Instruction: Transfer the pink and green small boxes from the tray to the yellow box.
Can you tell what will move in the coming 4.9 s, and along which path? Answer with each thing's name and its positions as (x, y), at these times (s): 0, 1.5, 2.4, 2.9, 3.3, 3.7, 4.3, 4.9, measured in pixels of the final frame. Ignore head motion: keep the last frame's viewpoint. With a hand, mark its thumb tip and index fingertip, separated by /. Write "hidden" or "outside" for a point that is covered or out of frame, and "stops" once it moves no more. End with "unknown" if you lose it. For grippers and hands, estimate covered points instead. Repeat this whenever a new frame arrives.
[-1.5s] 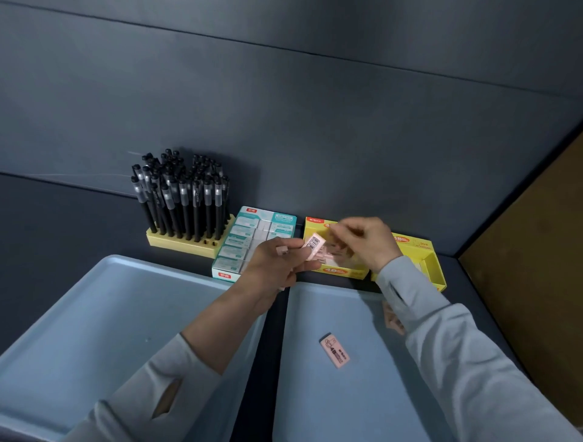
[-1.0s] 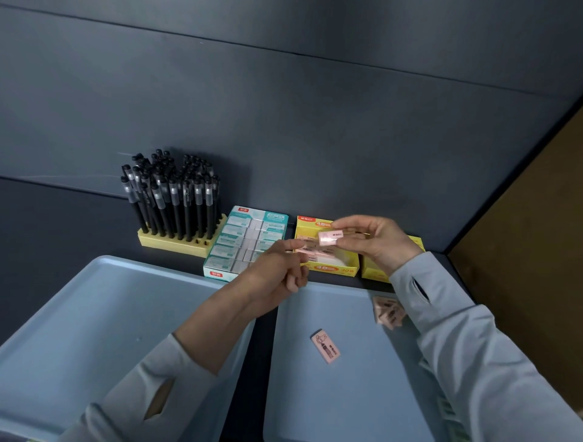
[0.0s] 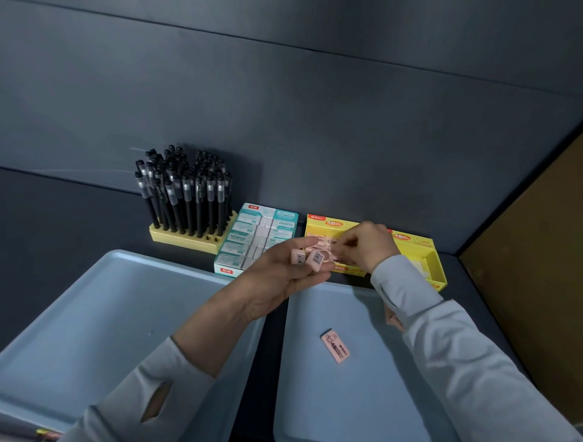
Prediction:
small pink eraser box: (316, 260) (317, 241) hidden hidden hidden hidden hidden hidden
small pink eraser box: (298, 257) (298, 249) (315, 238) (355, 241) (334, 244) (331, 245) (340, 248) (340, 248)
small pink eraser box: (335, 345) (335, 345) (335, 345) (335, 345) (335, 345) (335, 345) (344, 345) (372, 343)
small pink eraser box: hidden hidden hidden hidden hidden hidden (398, 315) (400, 295)
left hand: (318, 270)/(322, 244) (303, 255)/(309, 247) (313, 243)/(311, 233) (319, 262)/(314, 253) (316, 259)/(320, 241) (313, 258)/(316, 243) (346, 350)/(352, 343) (391, 361)/(372, 301)
right hand: (335, 250)/(335, 249) (326, 232)/(319, 230) (327, 237)/(322, 232) (365, 241)/(357, 233) (336, 250)/(337, 246) (345, 247)/(334, 243) (413, 320)/(388, 301) (399, 309)/(407, 298)

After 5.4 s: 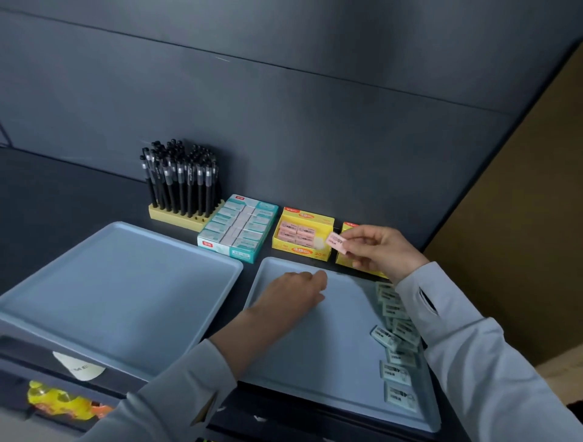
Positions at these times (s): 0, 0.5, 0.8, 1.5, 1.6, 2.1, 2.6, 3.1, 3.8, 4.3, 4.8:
small pink eraser box: hidden hidden hidden hidden hidden hidden hidden hidden (264, 238) (251, 234) (274, 225)
small pink eraser box: (337, 242) (320, 227) (288, 229) (287, 231) (284, 230) hidden hidden hidden hidden hidden hidden
small pink eraser box: (299, 270) (271, 236) (258, 228) (265, 227) (265, 226) (284, 228) (309, 232) (303, 237) hidden hidden hidden
small pink eraser box: hidden hidden (249, 225) (252, 224) (252, 224) (260, 219) (255, 222) (267, 222) (290, 223) (286, 230) hidden
left hand: (323, 291)/(319, 277) (272, 236)/(275, 224) (258, 227)/(260, 217) (260, 234)/(262, 220) (261, 234)/(262, 223) (271, 223)/(275, 220) (256, 220)/(257, 216) (262, 228)/(262, 223) (268, 231)/(271, 221) (252, 234)/(252, 223) (264, 230)/(257, 220)
right hand: (344, 247)/(339, 240) (324, 235)/(321, 221) (292, 231)/(286, 222) (293, 238)/(287, 233) (290, 229)/(286, 228) (291, 229)/(293, 223) (317, 239)/(312, 228) (307, 242)/(306, 237) (293, 223)/(292, 218) (288, 238)/(287, 238) (274, 224)/(274, 222)

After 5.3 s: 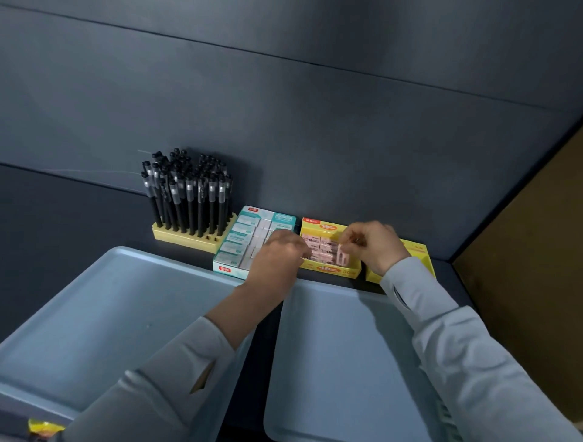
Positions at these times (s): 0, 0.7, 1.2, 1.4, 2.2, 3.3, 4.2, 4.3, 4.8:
small pink eraser box: (343, 254) (329, 254) hidden hidden hidden hidden hidden hidden hidden
small green eraser box: hidden hidden hidden hidden (395, 362) (386, 343) (403, 259) (412, 249) (382, 258)
small green eraser box: hidden hidden hidden hidden hidden hidden (332, 313) (331, 307) (324, 303)
left hand: (294, 265)/(307, 256) (292, 278)/(304, 267) (325, 284)/(335, 266) (391, 347)/(395, 318) (389, 395)/(369, 359) (355, 311)/(338, 296) (354, 241)/(355, 260) (354, 234)/(354, 254) (344, 231)/(349, 253)
right hand: (343, 247)/(339, 246) (335, 259)/(328, 256) (403, 277)/(394, 274) (451, 324)/(439, 314) (406, 359)/(392, 346) (376, 353)/(375, 334) (406, 259)/(400, 243) (415, 256)/(409, 233) (386, 260)/(383, 256)

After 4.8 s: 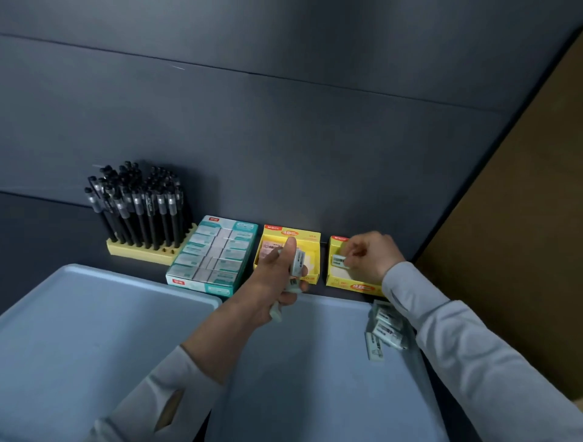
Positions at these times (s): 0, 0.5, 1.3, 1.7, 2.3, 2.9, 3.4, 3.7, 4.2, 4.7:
small green eraser box: (298, 262) (308, 266) (331, 268) (344, 265) (333, 261) stops
small green eraser box: hidden hidden (309, 263) (304, 262) (310, 262) (331, 254) (350, 252) (347, 264) (335, 261) (335, 261)
small green eraser box: hidden hidden hidden (297, 281) (300, 285) (312, 278) (297, 284) (296, 285) (300, 277) (312, 275)
small green eraser box: (275, 312) (284, 315) (299, 320) (281, 322) (282, 322) (295, 322) (282, 326) (278, 329) (276, 334) (284, 331)
left hand: (294, 237)/(301, 259) (307, 250)/(313, 262) (321, 256)/(328, 273) (293, 247)/(308, 269) (310, 258)/(316, 269) (312, 247)/(327, 271) (298, 272)/(315, 271) (295, 278)/(308, 276) (300, 275)/(313, 271) (306, 278)/(314, 278)
right hand: (346, 264)/(342, 259) (344, 262)/(339, 261) (338, 257)/(331, 253) (348, 257)/(335, 255) (345, 275)/(340, 268) (331, 255)/(326, 249) (350, 264)/(347, 242) (352, 264)/(348, 257) (337, 274)/(337, 273) (343, 273)/(342, 272)

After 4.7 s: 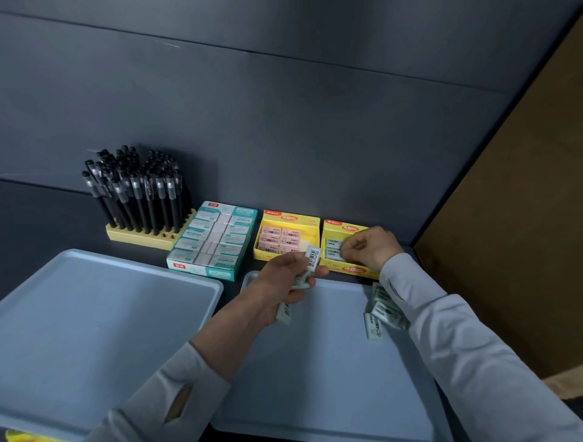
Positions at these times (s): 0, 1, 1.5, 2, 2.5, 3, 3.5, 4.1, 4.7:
small green eraser box: (312, 258) (364, 243) (351, 244) (351, 250) hidden hidden hidden hidden hidden
small green eraser box: hidden (308, 280) (318, 268) (328, 255) (345, 237) (362, 248) (353, 256) (352, 256) hidden
small green eraser box: (284, 313) (289, 308) (288, 309) (290, 307) (293, 307) (288, 307) (287, 307) (288, 305) (314, 260)
left hand: (306, 260)/(313, 261) (309, 268)/(320, 259) (332, 253)/(338, 256) (321, 252)/(324, 244) (315, 249)/(326, 252) (309, 249)/(322, 253) (308, 248)/(321, 253) (302, 240)/(317, 249) (286, 229)/(293, 215)
right hand: (342, 257)/(341, 256) (370, 244)/(368, 236) (360, 245)/(355, 238) (352, 235)/(345, 236) (353, 243)/(352, 238) (370, 244)/(367, 242) (356, 258)/(359, 248) (358, 257)/(352, 252) (317, 259)/(313, 244)

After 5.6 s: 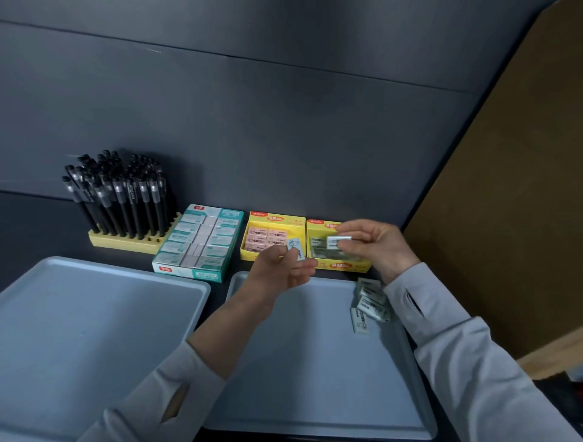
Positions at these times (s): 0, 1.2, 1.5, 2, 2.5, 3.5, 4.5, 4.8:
small green eraser box: (294, 248) (301, 252) (302, 251) (334, 233) (320, 241) stops
bunch of green eraser boxes: (373, 301) (373, 301) (373, 301) (373, 301) (373, 301) (367, 318) (284, 275) (273, 292)
left hand: (295, 249)/(297, 252) (301, 254)/(303, 262) (302, 255)/(305, 256) (306, 249)/(312, 240) (306, 267)/(309, 263) (378, 333)/(358, 276) (291, 274)/(291, 273) (268, 258)/(276, 271)
right hand: (339, 248)/(337, 233) (352, 243)/(342, 246) (353, 240)/(340, 243) (340, 228)/(341, 224) (325, 247)/(324, 239) (372, 298)/(362, 299) (314, 329)/(305, 310) (308, 321)/(313, 316)

